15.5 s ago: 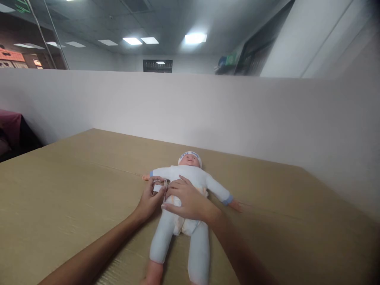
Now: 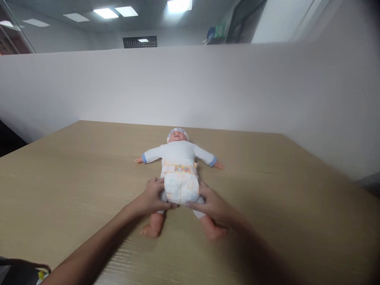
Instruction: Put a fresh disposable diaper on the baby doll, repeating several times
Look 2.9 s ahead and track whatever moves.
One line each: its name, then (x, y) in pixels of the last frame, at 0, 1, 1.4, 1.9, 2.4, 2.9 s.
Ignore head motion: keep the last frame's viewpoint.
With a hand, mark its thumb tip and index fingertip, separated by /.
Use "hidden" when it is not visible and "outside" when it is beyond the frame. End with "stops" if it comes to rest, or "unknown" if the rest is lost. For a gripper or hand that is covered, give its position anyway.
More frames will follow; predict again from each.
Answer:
left hand: (177, 207)/(175, 194) (171, 188)/(176, 183) (165, 182)/(172, 181) (164, 183)/(168, 183) (156, 178)/(161, 179) (157, 159)/(155, 149)
right hand: (185, 203)/(182, 192) (190, 188)/(185, 186) (191, 188)/(185, 182) (201, 193)/(194, 187) (209, 177)/(209, 183) (200, 161)/(203, 151)

